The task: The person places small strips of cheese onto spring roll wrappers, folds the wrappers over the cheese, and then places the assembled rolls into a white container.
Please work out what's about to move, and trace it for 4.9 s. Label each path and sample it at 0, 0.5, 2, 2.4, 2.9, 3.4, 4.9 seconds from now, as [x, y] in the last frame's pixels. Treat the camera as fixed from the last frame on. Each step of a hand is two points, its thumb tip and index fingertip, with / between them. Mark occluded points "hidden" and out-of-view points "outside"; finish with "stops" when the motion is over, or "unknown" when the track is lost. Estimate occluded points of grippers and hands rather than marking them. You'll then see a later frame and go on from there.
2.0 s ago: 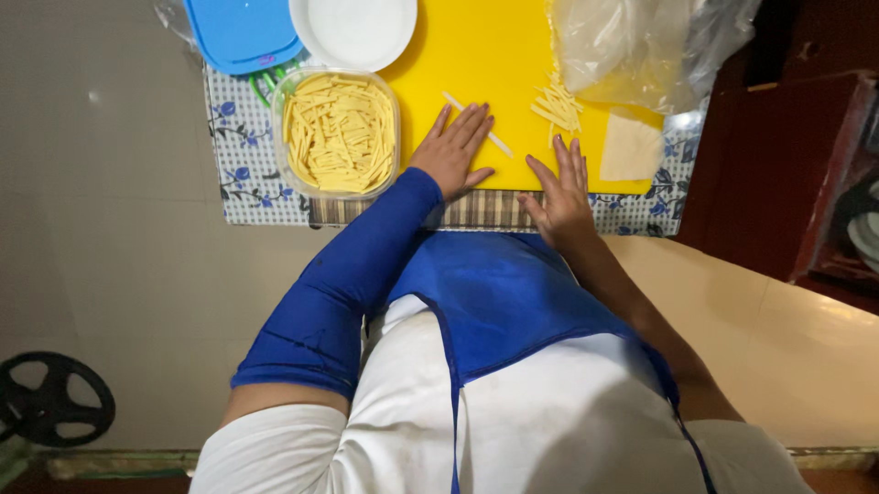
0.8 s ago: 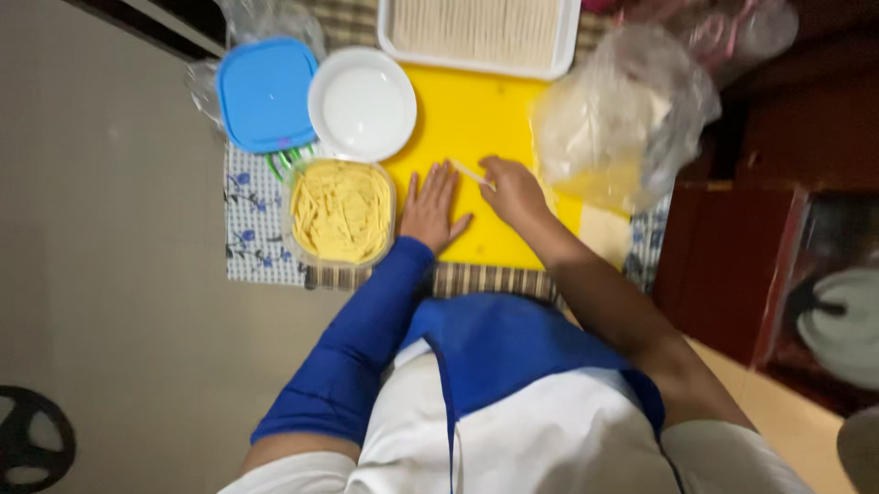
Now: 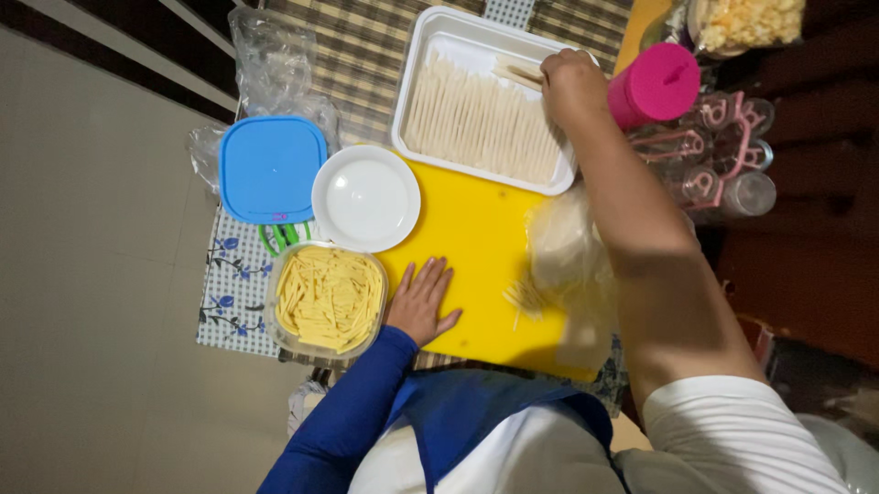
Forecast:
fan-shaped spring roll wrapper: [584, 340] [584, 340] [596, 351] [557, 377] [558, 383] [546, 388] [540, 391]
left hand: [458, 310]/[447, 269] [460, 309]/[449, 269] [488, 379]/[492, 358] [526, 386]/[544, 390] [530, 398]/[538, 396] [533, 401]/[549, 393] [543, 446]/[548, 435]
right hand: [548, 77]/[546, 74] [548, 67]/[545, 65] [621, 371]/[629, 368] [610, 416]/[618, 406] [596, 418]/[608, 400] [545, 466]/[576, 441] [555, 423]/[560, 421]

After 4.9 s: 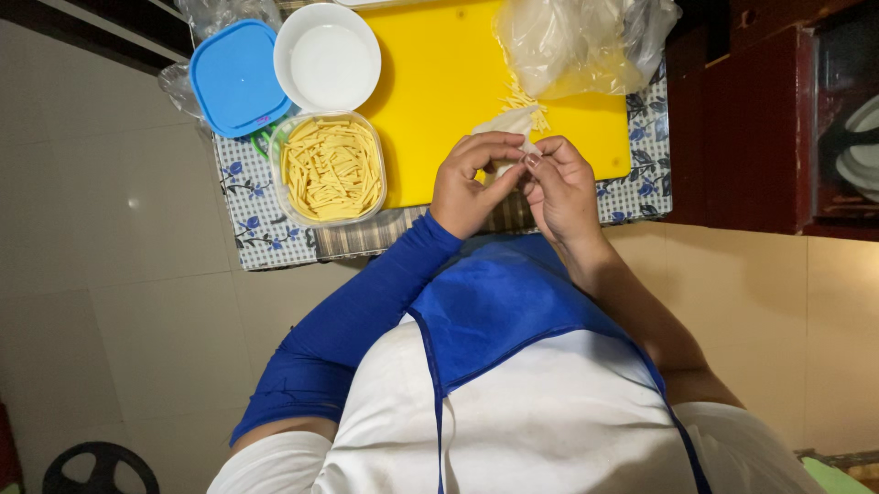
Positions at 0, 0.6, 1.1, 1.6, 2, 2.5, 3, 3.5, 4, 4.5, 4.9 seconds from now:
fan-shaped spring roll wrapper: [511, 134] [472, 171] [467, 92] [455, 148] [459, 147] [459, 147] [459, 147] [459, 147] [459, 147] [456, 152] [456, 154]
fan-shaped spring roll wrapper: hidden [533, 175] [592, 175] [561, 167] [573, 160] stops
small cheese strip: hidden hidden hidden hidden hidden [523, 113] [513, 123] [466, 177] [457, 181] [459, 183] hidden
left hand: [517, 171]/[517, 157] [435, 150]/[443, 147] [444, 116]/[443, 116] [453, 198]/[457, 177] [454, 197]/[453, 172] [445, 193]/[440, 170] [432, 197]/[428, 179] [436, 196]/[437, 177] [446, 193]/[444, 177] stops
right hand: [533, 158]/[536, 152] [577, 175]/[582, 173] [625, 173]/[624, 168] [557, 140]/[566, 128] [524, 113]/[534, 110] [525, 112]/[536, 112] [513, 123]/[519, 129] [477, 177]/[488, 177] [465, 191]/[467, 180] [468, 189]/[468, 176] [460, 189]/[463, 180]

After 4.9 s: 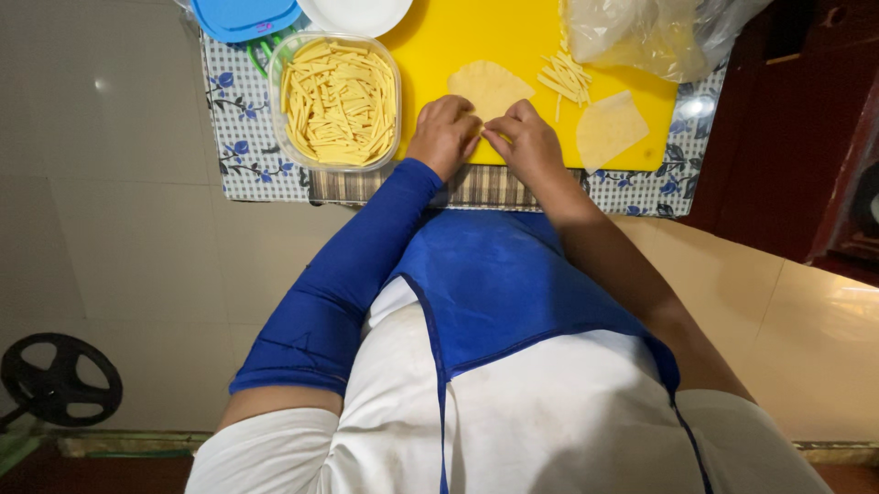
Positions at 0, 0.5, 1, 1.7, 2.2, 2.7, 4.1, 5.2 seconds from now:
fan-shaped spring roll wrapper: [489, 93] [491, 93] [492, 94] [493, 92] [491, 92] [489, 88] [459, 80] [471, 93]
left hand: [475, 135]/[472, 127] [478, 133]/[473, 128] [479, 138]/[478, 132] [482, 132]/[478, 128] [482, 163]/[491, 127] [501, 172]/[495, 116] [503, 126]/[481, 52] [477, 151]/[480, 99]
right hand: [486, 135]/[491, 126] [488, 133]/[494, 128] [490, 133]/[495, 129] [490, 134]/[494, 127] [493, 136]/[493, 128] [518, 130]/[522, 106] [485, 93]/[487, 81] [489, 121]/[491, 110]

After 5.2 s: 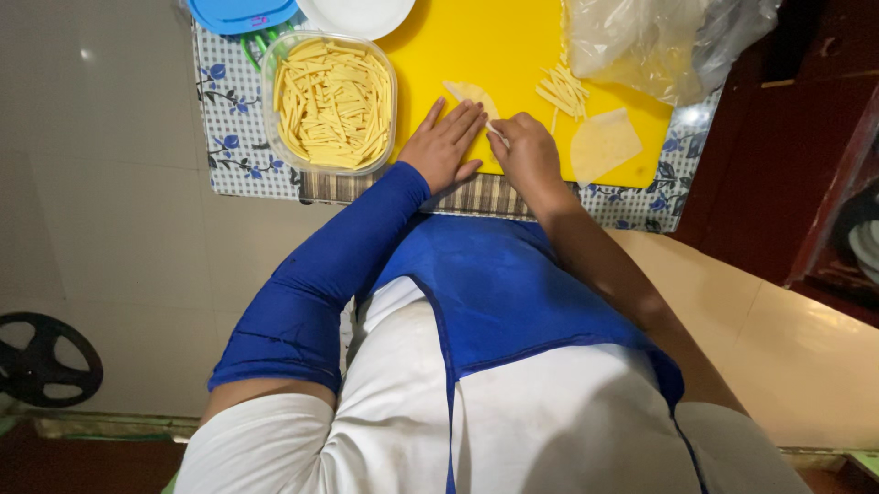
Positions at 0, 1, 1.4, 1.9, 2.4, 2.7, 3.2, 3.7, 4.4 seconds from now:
fan-shaped spring roll wrapper: [475, 107] [463, 103] [465, 102] [470, 105] [478, 107] [485, 107] [502, 77] [492, 53] outside
left hand: [478, 164]/[483, 114] [470, 152]/[464, 105] [471, 154]/[468, 109] [476, 156]/[474, 115] [480, 158]/[483, 112] [497, 158]/[496, 96] [540, 121]/[541, 38] [480, 90]/[454, 34] [489, 81]/[468, 30]
right hand: [491, 136]/[493, 125] [364, 17]/outside [465, 93]/[455, 56] [495, 171]/[495, 121] [489, 154]/[500, 93] [517, 175]/[534, 126] [566, 186]/[588, 148] [504, 81]/[512, 42] outside

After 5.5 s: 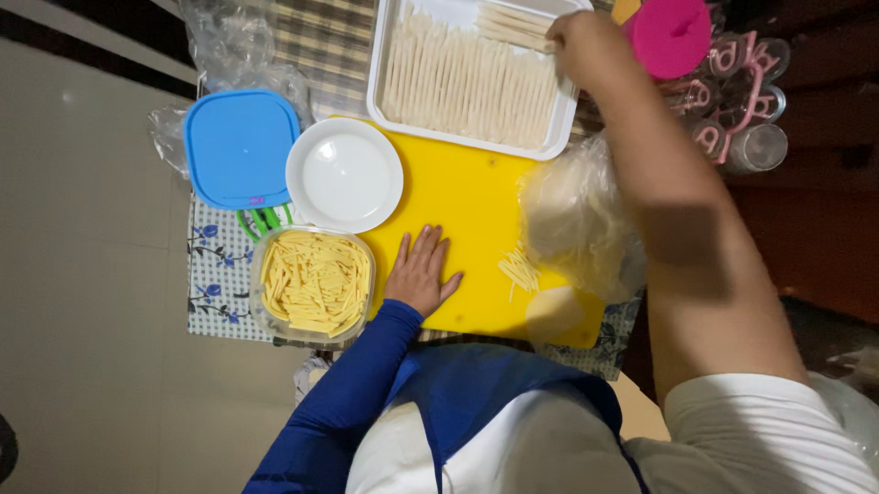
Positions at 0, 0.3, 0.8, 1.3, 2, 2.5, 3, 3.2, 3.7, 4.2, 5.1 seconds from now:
fan-shaped spring roll wrapper: [555, 314] [555, 314] [555, 314] [567, 325] [514, 371] [497, 312] [467, 291] stops
small cheese strip: hidden hidden hidden hidden hidden hidden hidden hidden [535, 297] [546, 299] [464, 326]
left hand: [459, 276]/[444, 240] [459, 274]/[444, 239] [461, 278]/[447, 243] [470, 292]/[461, 262] [512, 415]/[531, 371] [459, 321]/[471, 312] [425, 295]/[442, 274] [421, 297]/[439, 275] [415, 300]/[434, 275] [422, 301]/[432, 277] [434, 323]/[439, 306]
right hand: [558, 47]/[549, 36] [556, 63]/[549, 56] [634, 183]/[636, 160] [599, 340]/[613, 333] [535, 395]/[539, 382] [507, 362]/[514, 349] [539, 323]/[546, 312] [538, 323]/[544, 311] [551, 310]/[554, 303] [563, 308]/[566, 304] [482, 329]/[483, 323]

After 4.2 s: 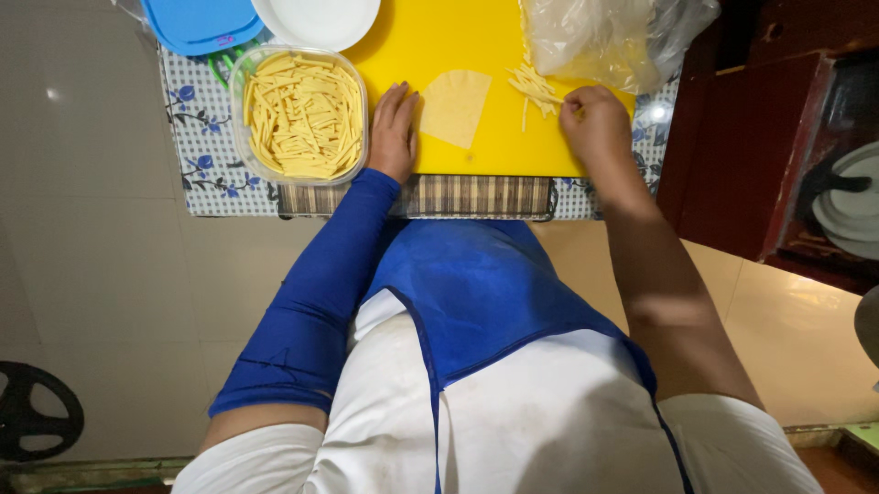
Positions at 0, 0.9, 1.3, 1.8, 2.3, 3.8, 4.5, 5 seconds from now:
small cheese strip: [548, 99] [457, 141] [455, 140] [450, 138] hidden hidden hidden hidden
left hand: [409, 129]/[415, 94] [424, 146]/[427, 125] [424, 142]/[428, 112] [441, 144]/[436, 141] [449, 150]/[444, 138] [448, 156]/[446, 152] [448, 155]/[448, 147] [453, 174]/[457, 138]
right hand: [568, 104]/[571, 100] [477, 139]/[477, 134] [474, 143]/[471, 130] [462, 151]/[463, 133] [458, 145]/[463, 136] [458, 160]/[461, 149] [459, 154]/[463, 149] [463, 153]/[465, 145]

